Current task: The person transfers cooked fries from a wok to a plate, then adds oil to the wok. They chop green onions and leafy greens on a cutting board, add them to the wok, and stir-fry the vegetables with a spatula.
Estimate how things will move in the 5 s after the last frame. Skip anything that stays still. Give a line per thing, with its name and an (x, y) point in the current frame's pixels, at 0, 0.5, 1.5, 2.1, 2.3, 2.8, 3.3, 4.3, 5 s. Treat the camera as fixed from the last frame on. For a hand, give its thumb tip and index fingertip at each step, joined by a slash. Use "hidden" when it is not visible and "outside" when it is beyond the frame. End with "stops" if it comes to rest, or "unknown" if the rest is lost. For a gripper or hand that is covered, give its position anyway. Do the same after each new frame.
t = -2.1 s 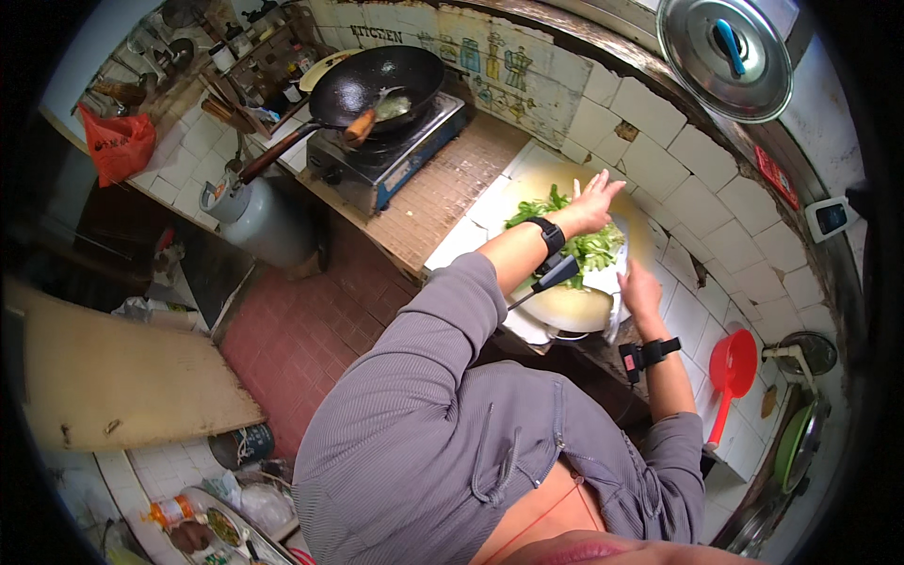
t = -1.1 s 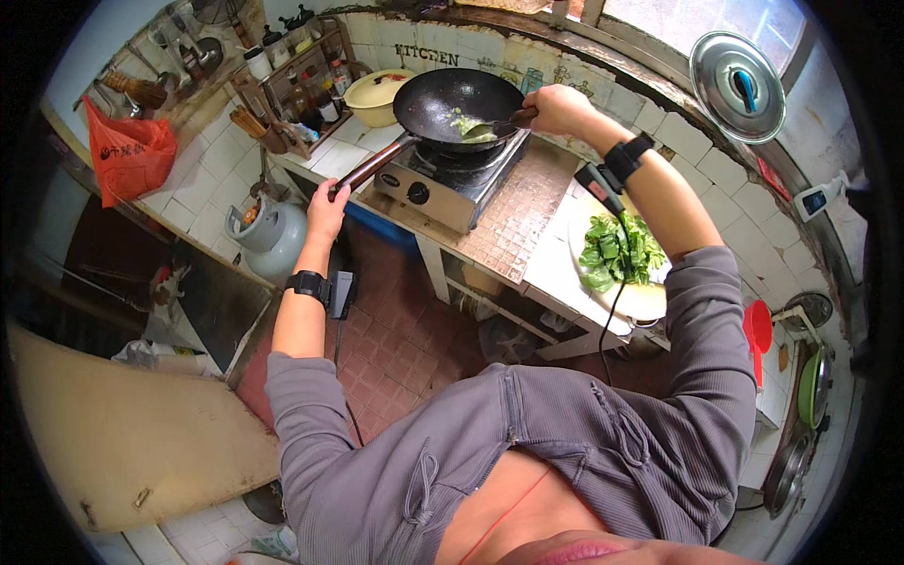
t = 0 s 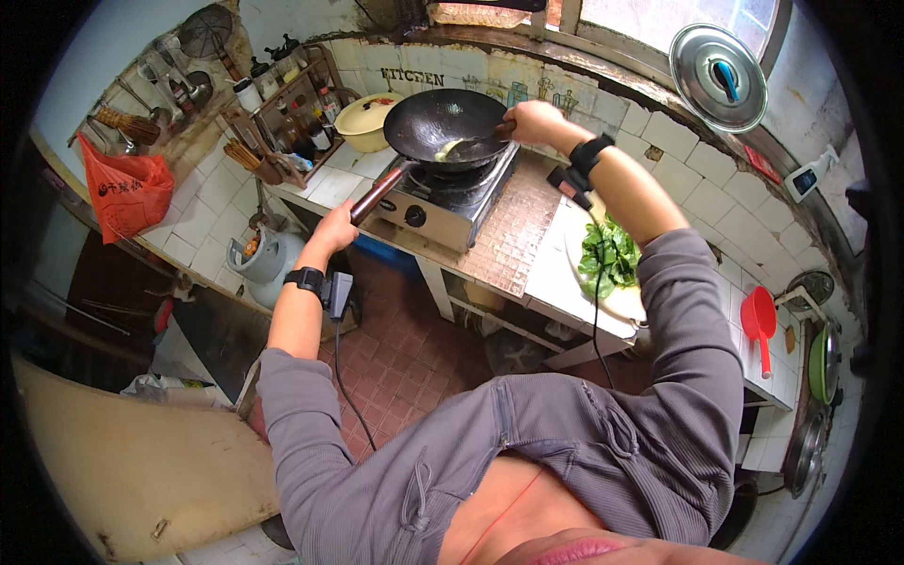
metal spatula with wooden handle: (483, 138) (473, 146) (491, 139) (474, 155) stops
steel cleaver: hidden hidden hidden hidden (664, 269) (658, 264) (670, 241) (491, 97) (505, 87)
chopped pale green stems: (644, 241) (644, 241) (644, 241) (644, 241) (644, 241) (631, 253) (640, 227) (454, 140) (454, 140)
left hand: (353, 231)/(354, 212) (377, 247)/(374, 227) (364, 246)/(340, 234) (523, 298)/(515, 279) (608, 272)/(603, 252) (643, 229)/(628, 215) (661, 213)/(645, 202) (414, 80)/(401, 86) (565, 90)/(525, 72)
right hand: (514, 136)/(511, 125) (501, 149)/(496, 137) (521, 136)/(516, 129) (579, 231)/(581, 207) (657, 294)/(669, 279) (664, 310)/(665, 302) (679, 287)/(678, 277) (520, 116)/(518, 112) (550, 161)/(552, 153)

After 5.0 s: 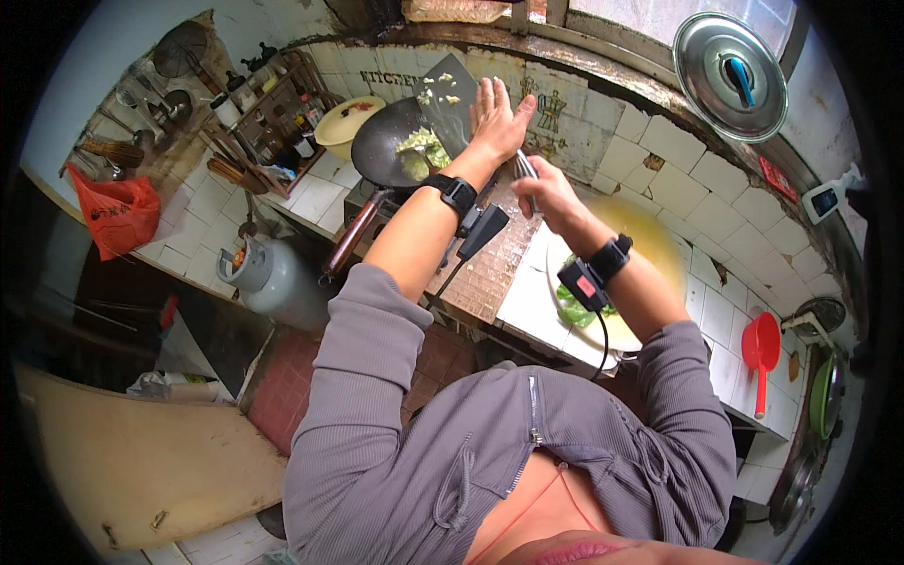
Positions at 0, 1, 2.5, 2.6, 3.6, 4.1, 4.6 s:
metal spatula with wooden handle: (436, 175) (436, 175) (424, 164) (424, 162) (454, 155) (478, 129) (416, 150)
steel cleaver: (455, 103) (664, 284) (580, 303) stops
left hand: (534, 98)/(493, 77) (509, 217)/(506, 210) (381, 129)/(368, 114) (373, 135)/(363, 120) (313, 285)/(309, 272) (298, 335)/(298, 330) (298, 337)/(300, 334)
right hand: (514, 185)/(519, 174) (657, 356)/(659, 346) (434, 203)/(429, 177) (437, 197)/(435, 175) (488, 149)/(490, 145) (492, 117)/(510, 119) (449, 143)/(443, 137)

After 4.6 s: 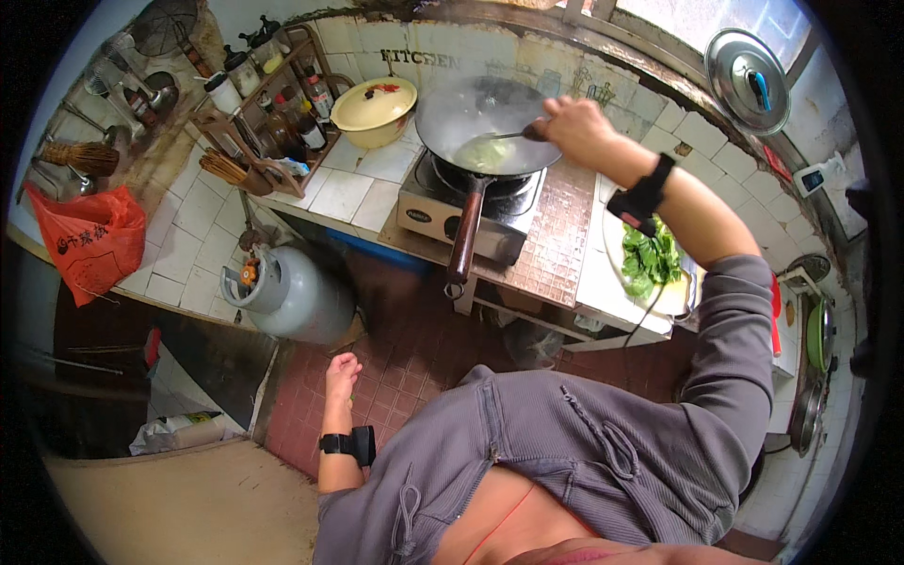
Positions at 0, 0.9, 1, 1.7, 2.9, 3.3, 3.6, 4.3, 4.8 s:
metal spatula with wooden handle: (514, 136) (580, 144) (552, 144) (551, 161) (511, 146) (533, 142) (520, 150) (530, 172) (530, 172)
steel cleaver: (686, 282) (686, 282) (686, 282) (686, 282) (686, 282) (686, 282) (686, 282) (692, 244) (691, 263)
left hand: (354, 358)/(352, 353) (370, 351)/(370, 348) (371, 347)/(371, 344) (374, 344)/(374, 341) (389, 338)/(388, 334) (405, 319)/(404, 315) (448, 289)/(445, 283) (630, 296)/(643, 247) (666, 269)/(659, 235)
right hand: (560, 132)/(548, 125) (627, 144)/(605, 132) (609, 142)/(586, 132) (609, 156)/(585, 144) (571, 162)/(543, 143) (584, 149)/(563, 138) (544, 183)/(540, 162) (678, 297)/(687, 289) (671, 323)/(675, 316)

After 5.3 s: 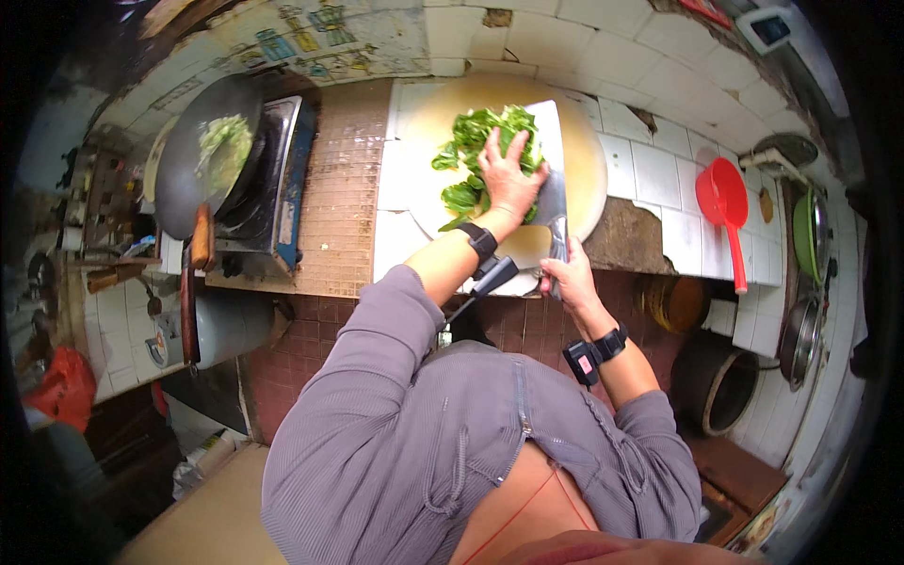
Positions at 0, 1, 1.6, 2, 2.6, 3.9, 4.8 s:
steel cleaver: (548, 169) (191, 103) (511, 114) (541, 139) (521, 210) (171, 119) (482, 173)
chopped leafy greens: (489, 153) (219, 150) stops
left hand: (546, 166)/(523, 134) (216, 147)/(202, 126) (421, 116)/(416, 94) (468, 136)/(451, 113) (498, 229)/(472, 179) (207, 122)/(191, 102) (166, 135)/(155, 103)
right hand: (542, 261)/(549, 242) (283, 148)/(293, 130) (556, 194)/(557, 189) (575, 204)/(575, 197) (564, 279)/(565, 266) (241, 158)/(252, 137) (486, 214)/(487, 220)

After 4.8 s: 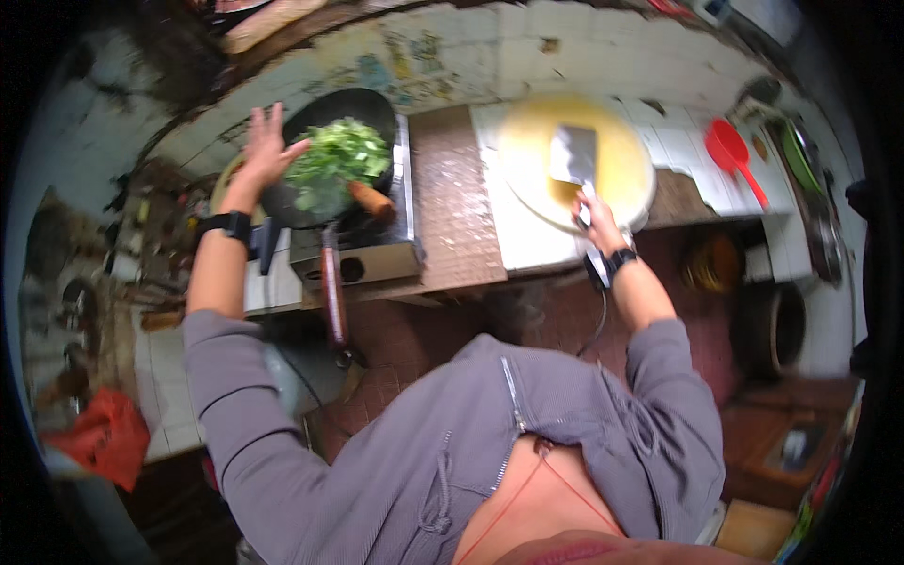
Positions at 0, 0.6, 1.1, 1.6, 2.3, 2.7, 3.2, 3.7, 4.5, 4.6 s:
metal spatula with wooden handle: (363, 194) (351, 191) (290, 165) (322, 179) (363, 102) (329, 147) (290, 190) (337, 135) (324, 144) (304, 177)
steel cleaver: (573, 157) (519, 180) stops
left hand: (293, 124)/(271, 98) (298, 164)/(271, 137) (266, 316)/(275, 321) (257, 353)/(258, 350) (269, 370)/(265, 365) (271, 376)/(266, 369) (279, 362)/(275, 354) (309, 346)/(309, 337) (320, 324)/(328, 309) (306, 324)/(313, 309)
right hand: (580, 192)/(581, 197) (405, 207)/(392, 173) (340, 151)/(354, 128) (387, 151)/(377, 143) (396, 58)/(422, 54) (401, 121)/(391, 102) (364, 160)/(338, 149) (385, 106)/(412, 93) (364, 135)/(366, 127) (360, 166)/(349, 156)

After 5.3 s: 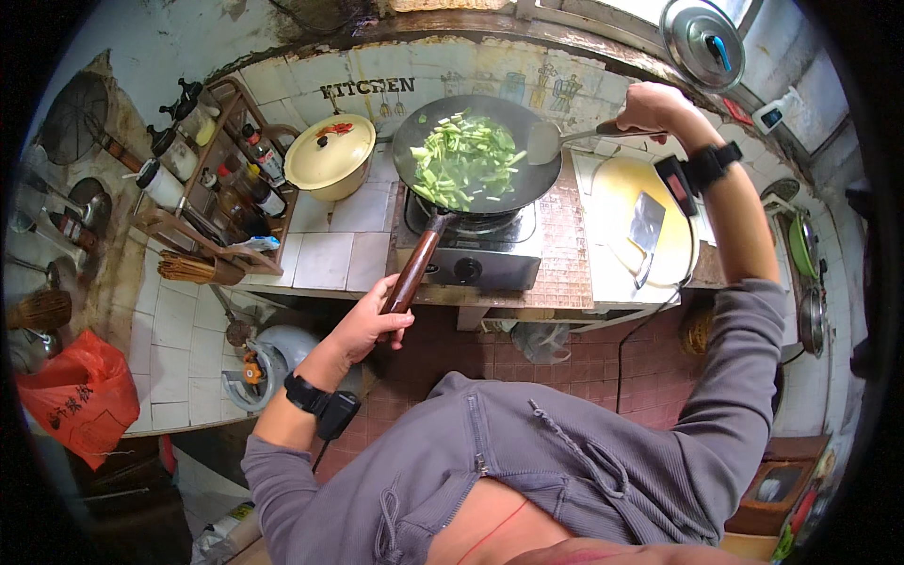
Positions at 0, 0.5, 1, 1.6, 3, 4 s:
metal spatula with wooden handle: (583, 134) (542, 124) (568, 202) (501, 190) (569, 151) (496, 116)
left hand: (414, 318)/(412, 281) (389, 309)/(390, 267) (396, 314)/(397, 271) stops
right hand: (614, 132)/(636, 132) (581, 148)/(587, 131) (627, 206)/(610, 184) (555, 216)/(540, 191) (620, 137)/(604, 124) (544, 123)/(546, 111)

